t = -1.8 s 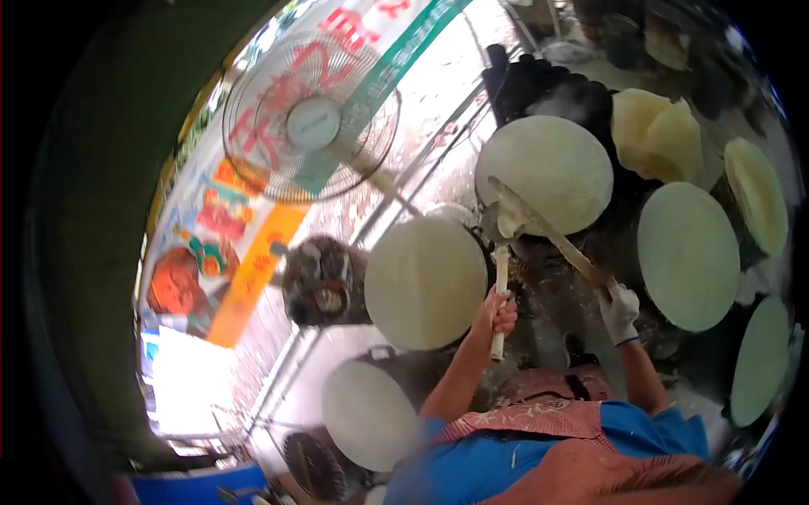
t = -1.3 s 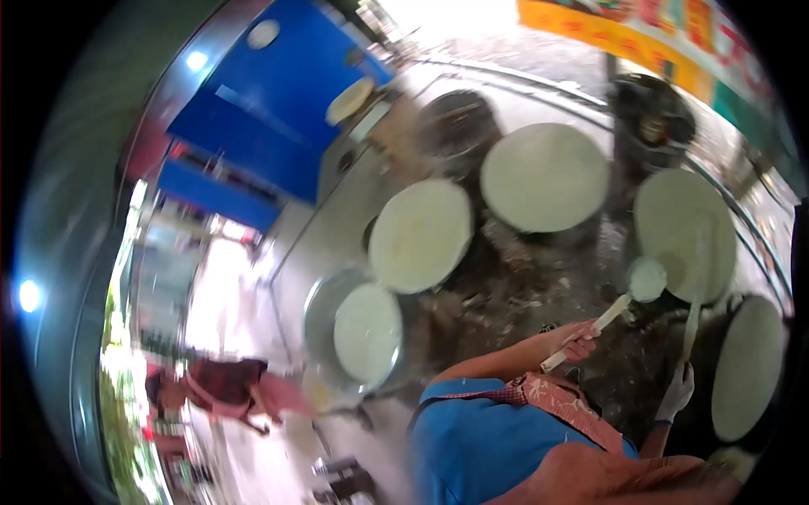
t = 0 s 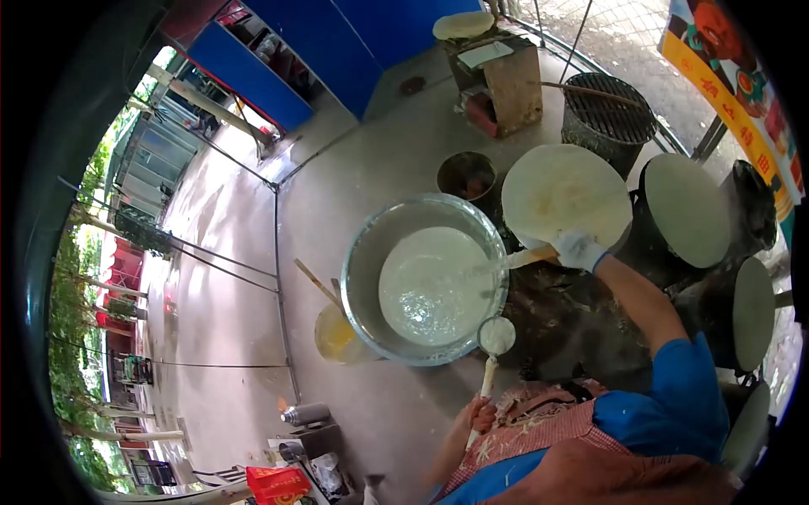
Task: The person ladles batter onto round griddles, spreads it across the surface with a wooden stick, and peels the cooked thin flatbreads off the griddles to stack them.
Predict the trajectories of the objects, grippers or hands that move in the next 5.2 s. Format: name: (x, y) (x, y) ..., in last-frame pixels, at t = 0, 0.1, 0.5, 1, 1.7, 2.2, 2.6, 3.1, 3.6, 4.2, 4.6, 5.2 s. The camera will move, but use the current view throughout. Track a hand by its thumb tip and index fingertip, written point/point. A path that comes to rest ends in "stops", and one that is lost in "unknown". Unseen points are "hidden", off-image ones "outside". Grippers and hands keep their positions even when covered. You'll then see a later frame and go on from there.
metal ladle with wooden handle: (490, 369) (490, 366) (491, 362) (488, 363) (490, 363) (488, 370) (493, 365) (507, 347) (554, 294) (523, 300) (435, 321) (433, 328)
long flat wooden spreading stick: (512, 260) (517, 254) (467, 224) (471, 156) (455, 187) (472, 160) (476, 219) (573, 44) (681, 47) (616, 87) (474, 263) (477, 314)
thin round flatbread with browned centre: (566, 199) (566, 199) (566, 199) (566, 199) (566, 199) (566, 199) (567, 205) (600, 118) (631, 68) (609, 110) stops
left hand: (486, 394)/(483, 406) (485, 393)/(478, 407) (485, 388)/(478, 403) (481, 396)/(485, 387) (484, 390)/(482, 399) (482, 404)/(487, 397) (482, 396)/(484, 397) (498, 375)/(498, 389) (556, 328)/(558, 343) (530, 327)/(536, 331) (445, 338)/(444, 333) (435, 327)/(434, 339)
right hand: (562, 253)/(560, 246) (561, 248)/(560, 242) (526, 243)/(532, 235) (515, 202)/(524, 200) (502, 217)/(512, 211) (512, 211)/(523, 205) (544, 229)/(545, 224) (616, 72)/(616, 69) (671, 57)/(671, 68) (640, 124)/(641, 119) (515, 244)/(520, 240) (518, 327)/(531, 319)

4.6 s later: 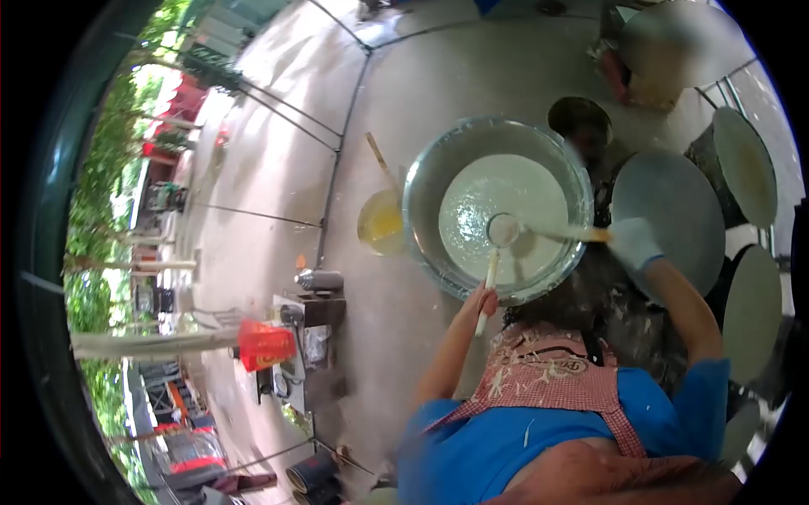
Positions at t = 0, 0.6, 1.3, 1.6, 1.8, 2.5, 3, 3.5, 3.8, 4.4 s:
metal ladle with wooden handle: (493, 265) (487, 271) (368, 210) (431, 251) (524, 290) (683, 233) (705, 146) (590, 263) (588, 260) (564, 282)
long flat wooden spreading stick: (562, 232) (537, 283) (508, 207) (559, 279) (589, 321) (721, 300) (726, 273) (691, 229) (686, 231) (699, 233)
left hand: (494, 289)/(495, 281) (490, 271)/(482, 282) (365, 248)/(372, 260) (417, 283)/(400, 301) (506, 298)/(522, 312) (678, 248)/(677, 235) (684, 199)/(695, 162) (559, 303)/(573, 272) (558, 304)/(569, 271) (552, 329)/(550, 299)
right hand: (613, 240)/(618, 238) (569, 321)/(584, 320) (571, 299)/(574, 280) (600, 368)/(604, 365) (599, 382)/(603, 378) (694, 363)/(698, 362) (708, 311)/(708, 304) (684, 279)/(686, 278) (681, 287)/(679, 283) (710, 288)/(707, 295)

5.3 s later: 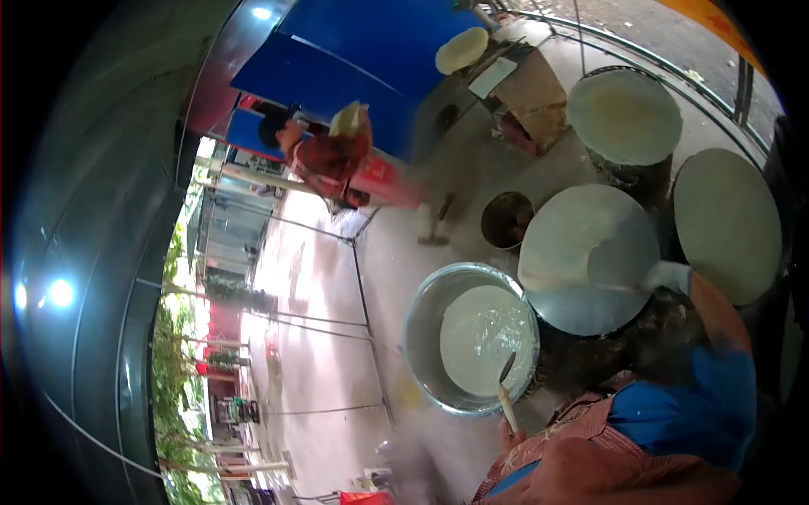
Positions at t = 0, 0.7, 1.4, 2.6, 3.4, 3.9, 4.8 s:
metal ladle with wooden handle: (504, 396) (500, 412) (469, 423) (515, 417) (508, 416) (511, 381) (529, 390)
long flat wooden spreading stick: (588, 284) (562, 244) (559, 352) (621, 335) (613, 307) (638, 287) (598, 369)
left hand: (521, 428)/(508, 415) (519, 440)/(503, 428) (477, 459)/(469, 439) (508, 452)/(502, 461) (501, 443)/(495, 453) (503, 403)/(501, 409) (518, 397)/(521, 405)
right hand: (647, 290)/(648, 289) (619, 246)/(621, 247) (577, 397)/(588, 387) (639, 382)/(643, 376) (629, 353)/(630, 348) (666, 321)/(671, 320) (610, 419)/(619, 414)

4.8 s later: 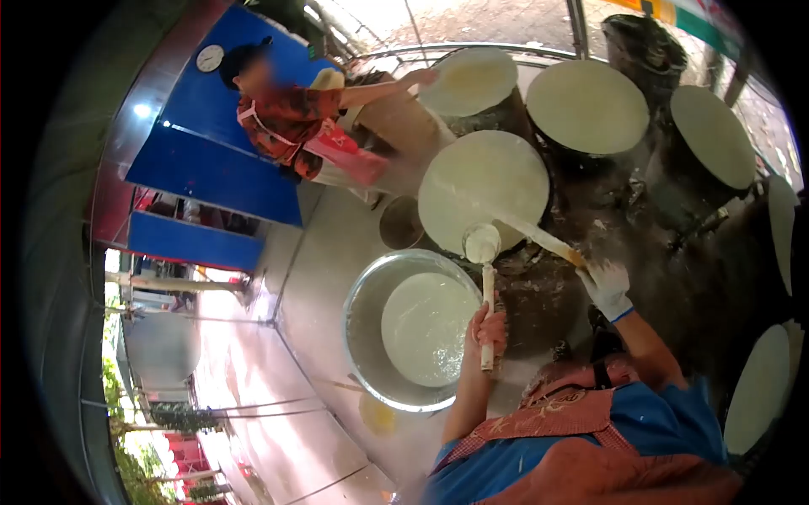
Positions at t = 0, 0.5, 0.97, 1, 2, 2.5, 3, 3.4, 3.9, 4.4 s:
metal ladle with wooden handle: (488, 284) (602, 326) (724, 327) (733, 329) (765, 358) (762, 341) (751, 325) (721, 308) (710, 336) (729, 334)
long flat wooden spreading stick: (537, 235) (707, 225) (743, 443) (741, 443) (754, 420) (756, 397) (753, 398) (746, 374) hidden (751, 380)
left hand: (483, 302)/(490, 301) (610, 322)/(609, 328) (714, 331)/(706, 331) (722, 332)/(714, 330) (760, 365)/(758, 362) (755, 338)/(755, 351) (738, 321)/(743, 335) (701, 301)/(691, 306) (697, 329)/(690, 330) (717, 333)/(722, 348)
right hand: (582, 270)/(587, 259) (705, 276)/(706, 276) (714, 462)/(713, 466) (711, 464)/(712, 467) (728, 451)/(727, 452) (724, 436)/(728, 432) (727, 433)/(723, 435) (714, 425)/(715, 418) (722, 474)/(721, 475) (716, 424)/(719, 422)

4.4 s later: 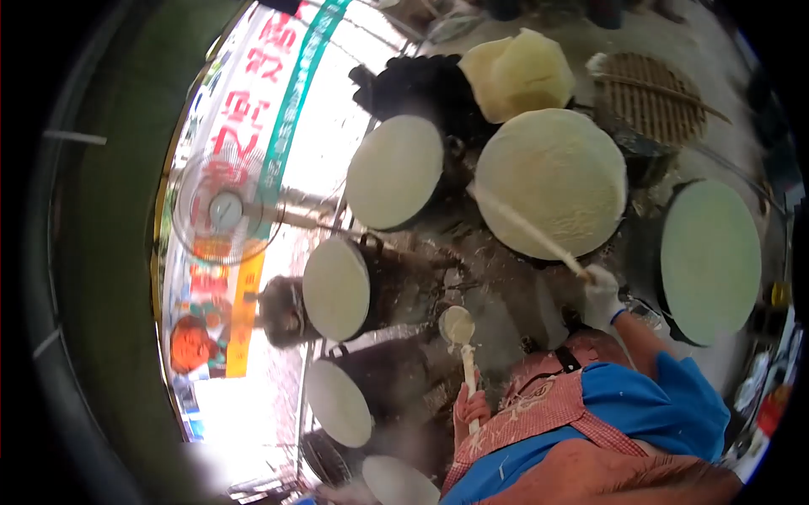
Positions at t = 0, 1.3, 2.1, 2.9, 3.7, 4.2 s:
metal ladle with wooden handle: (468, 361) (413, 357) (442, 349) (390, 358) (380, 400) (390, 421)
long flat wooden spreading stick: (533, 234) (661, 185) hidden (412, 143) (364, 317) (334, 356)
left hand: (464, 387)/(479, 373) (405, 380)/(408, 386) (432, 374)/(449, 365) (389, 389)/(394, 399) (392, 417)/(391, 404) (405, 434)/(407, 437)
right hand: (588, 277)/(586, 273) (625, 267)/(628, 260) (599, 270)/(597, 264) (445, 211)/(445, 209) (398, 305)/(395, 292) (337, 311)/(334, 308)

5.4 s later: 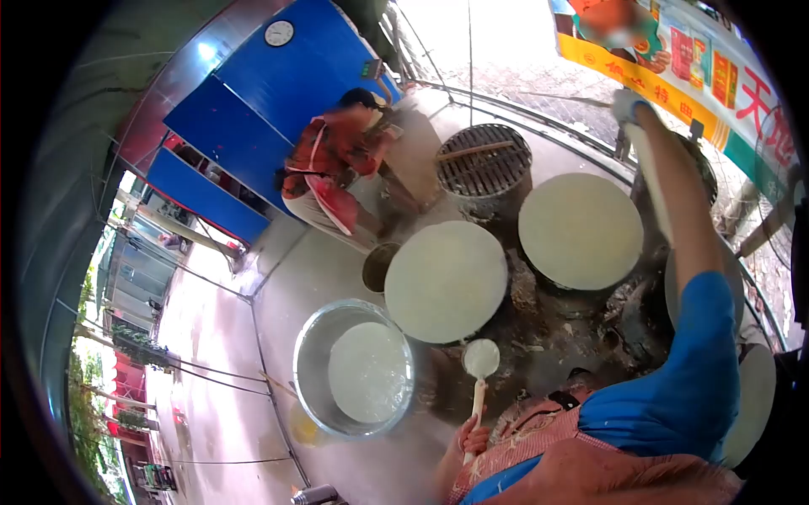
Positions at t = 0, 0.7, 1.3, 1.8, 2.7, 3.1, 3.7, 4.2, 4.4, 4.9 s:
metal ladle with wooden handle: (479, 391) (461, 378) (376, 400) (369, 416) (167, 400) (287, 415) (625, 375) (716, 273) (719, 267) (661, 277)
long flat wooden spreading stick: (562, 97) (523, 101) (407, 224) (366, 381) (218, 336) (365, 399) (657, 411) (739, 346) (737, 328) (745, 330)
thin round pale flatbread: (650, 177) (468, 145) (477, 157) stops
left hand: (473, 417)/(486, 407) (471, 389)/(479, 380) (397, 422)/(406, 420) (375, 416)/(377, 417) (192, 420)/(194, 419) (293, 433)/(291, 444) (607, 384)/(621, 387) (702, 289)/(714, 270) (703, 281)/(717, 261) (644, 300)/(653, 276)
right hand: (619, 115)/(618, 108) (511, 134)/(514, 139) (462, 226)/(465, 224) (384, 374)/(391, 365) (289, 361)/(286, 343) (416, 420)/(425, 410) (660, 471)/(666, 470) (723, 393)/(722, 392) (721, 369)/(721, 368) (729, 350)/(726, 353)

